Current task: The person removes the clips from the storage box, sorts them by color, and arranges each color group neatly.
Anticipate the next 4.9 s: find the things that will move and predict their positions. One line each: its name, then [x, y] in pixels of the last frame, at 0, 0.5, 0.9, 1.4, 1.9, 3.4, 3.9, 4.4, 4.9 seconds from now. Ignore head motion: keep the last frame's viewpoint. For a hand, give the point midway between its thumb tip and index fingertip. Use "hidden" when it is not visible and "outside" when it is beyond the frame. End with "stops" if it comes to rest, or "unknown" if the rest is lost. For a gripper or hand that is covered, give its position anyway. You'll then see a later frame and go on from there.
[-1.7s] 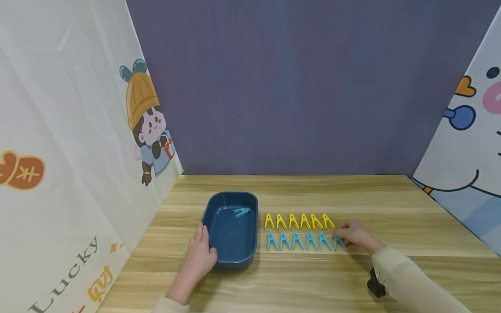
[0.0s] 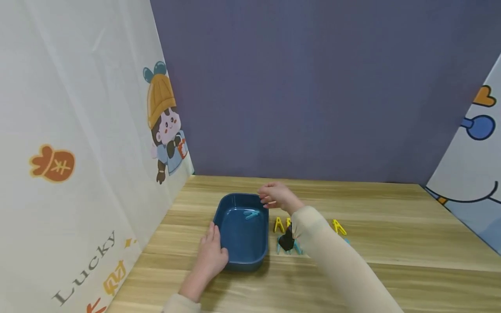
light blue clothespin: [252, 214] [253, 215] [253, 216] [253, 217] [248, 218] [254, 205] [263, 205] [271, 208] [287, 205]
right hand: [261, 193] [247, 205] [250, 211] [250, 210] [250, 216] [252, 200] [261, 198] [273, 200] [282, 205]

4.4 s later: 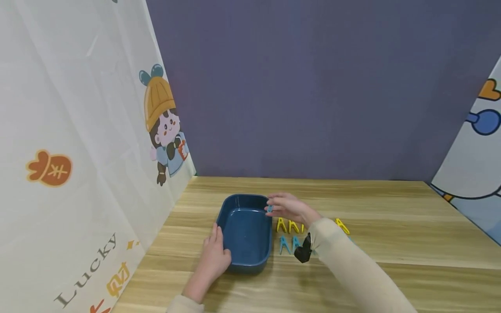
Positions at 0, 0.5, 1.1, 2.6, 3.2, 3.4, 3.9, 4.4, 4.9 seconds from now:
light blue clothespin: [269, 209] [286, 205] [299, 206] [354, 226] [362, 236] [365, 239] [367, 243] stops
right hand: [272, 201] [281, 205] [298, 203] [357, 224] [367, 234] [369, 237] [370, 243] [372, 247] [372, 247]

